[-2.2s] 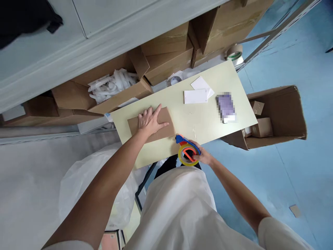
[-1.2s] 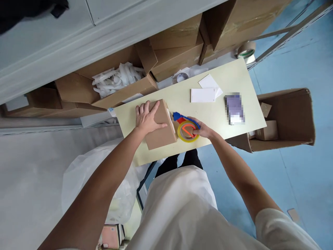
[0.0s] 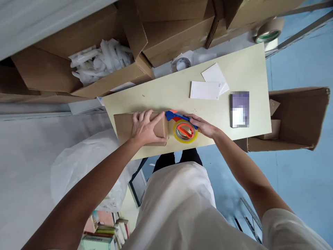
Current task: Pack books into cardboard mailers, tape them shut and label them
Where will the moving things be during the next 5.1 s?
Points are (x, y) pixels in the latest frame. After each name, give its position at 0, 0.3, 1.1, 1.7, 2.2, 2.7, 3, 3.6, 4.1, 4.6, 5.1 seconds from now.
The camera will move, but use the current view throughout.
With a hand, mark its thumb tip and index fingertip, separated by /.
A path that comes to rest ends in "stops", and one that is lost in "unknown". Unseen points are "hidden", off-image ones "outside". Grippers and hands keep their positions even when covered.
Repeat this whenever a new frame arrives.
small brown cardboard mailer: (140, 129) (142, 130) (140, 131) (144, 136) (151, 130) (150, 132) (151, 130) (160, 127) (160, 122) (157, 127) (154, 126)
blue and orange tape dispenser with yellow tape: (183, 128) (188, 135) (187, 121) (215, 128) hidden hidden hidden hidden hidden hidden hidden
left hand: (165, 139)/(163, 113) (165, 140)/(161, 113) (166, 141)/(163, 116) (166, 131)/(156, 111) (137, 141)/(127, 133) (141, 157)/(130, 137) (139, 149)/(134, 135) (134, 138)/(141, 133) (134, 134)/(128, 126) (164, 133)/(153, 119) (192, 102)/(186, 92)
right hand: (189, 120)/(183, 115) (195, 139)/(187, 123) (165, 108)/(164, 106) (246, 161)/(222, 130) unknown

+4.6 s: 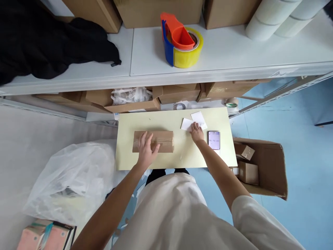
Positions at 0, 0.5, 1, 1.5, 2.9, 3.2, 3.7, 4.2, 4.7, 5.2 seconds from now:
white shipping label: (188, 125) (191, 125) (179, 119) (175, 120) (169, 143) (153, 145) (139, 158) (131, 159) (131, 153) (139, 150)
left hand: (158, 145)/(153, 134) (180, 129)/(177, 123) (172, 114)/(174, 110) (189, 122)/(187, 126) (154, 151)/(154, 148) (133, 169)/(140, 159) (118, 183)/(125, 176) (127, 176)/(132, 174) (135, 172)/(139, 173) (136, 169)/(139, 171)
right hand: (191, 131)/(191, 124) (194, 133)/(189, 129) (189, 127)/(187, 125) (189, 125)/(188, 128) (173, 141)/(178, 127) (137, 171)/(135, 163) (130, 178)/(125, 173) (127, 182)/(125, 176) (134, 178)/(132, 174) (138, 171)/(138, 168)

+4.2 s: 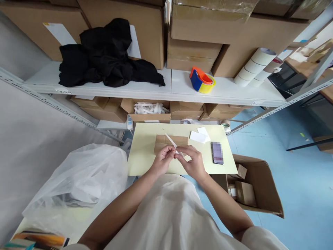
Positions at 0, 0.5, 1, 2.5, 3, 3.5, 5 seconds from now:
white shipping label: (173, 144) (169, 142) (172, 142) (194, 161) (180, 153) (174, 146) (169, 150)
left hand: (176, 151)/(174, 154) (179, 151)/(178, 154) (178, 149)/(178, 153) (145, 104)/(146, 108) (181, 145)/(177, 138) (168, 142)/(166, 143) (163, 144)/(161, 144)
right hand: (176, 155)/(174, 151) (179, 154)/(176, 152) (180, 150)/(178, 150) (197, 143)/(197, 147) (188, 137)/(188, 142) (197, 145)/(200, 139) (182, 144)/(182, 144)

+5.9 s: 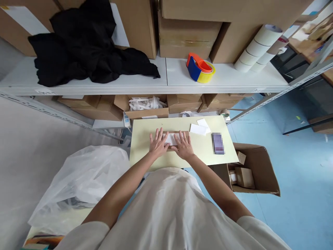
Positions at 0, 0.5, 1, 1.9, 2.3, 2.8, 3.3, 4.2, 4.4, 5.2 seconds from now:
small brown cardboard mailer: (171, 141) (174, 140) (171, 141) (244, 175) (236, 168) stops
white shipping label: (171, 140) (177, 139) (172, 140) (241, 174) (240, 167) stops
left hand: (168, 143)/(167, 132) (160, 141)/(153, 135) (162, 139)/(158, 135) (275, 165)/(265, 156) (238, 165)/(235, 159) (186, 165)/(183, 162) (170, 171)/(166, 166) outside outside outside
right hand: (172, 148)/(175, 135) (188, 144)/(194, 138) (191, 143)/(189, 140) (283, 194)/(291, 196) (251, 174)/(252, 170) (215, 151)/(216, 148) (197, 148)/(195, 139) (100, 247)/outside outside outside

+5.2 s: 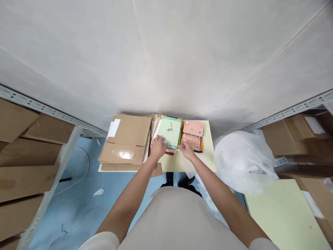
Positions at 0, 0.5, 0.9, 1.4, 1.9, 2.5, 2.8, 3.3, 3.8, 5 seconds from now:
light green paperback book: (168, 131) (172, 138) (177, 140) (192, 147) (269, 215) outside outside outside outside outside
left hand: (166, 143)/(162, 136) (168, 153)/(164, 146) (174, 161)/(174, 148) (184, 165)/(183, 158) (255, 207)/(249, 195) outside outside outside outside outside
right hand: (178, 147)/(178, 142) (178, 150)/(179, 148) (177, 153)/(179, 150) (207, 157)/(211, 148) (304, 247)/(293, 229) outside outside outside outside outside

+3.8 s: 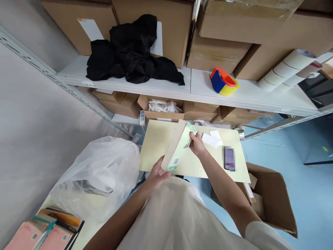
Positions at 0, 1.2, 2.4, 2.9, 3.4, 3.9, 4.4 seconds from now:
light green paperback book: (180, 147) (190, 158) (165, 146) (156, 130) (156, 132) (157, 128) (157, 128)
left hand: (167, 168)/(171, 156) (172, 165)/(175, 162) (158, 150)/(159, 146) unknown
right hand: (191, 132)/(191, 130) (189, 139)/(187, 140) (176, 150)/(177, 141) (162, 134)/(164, 129) (163, 138)/(165, 132) (175, 148)/(175, 146) (239, 85)/(241, 85)

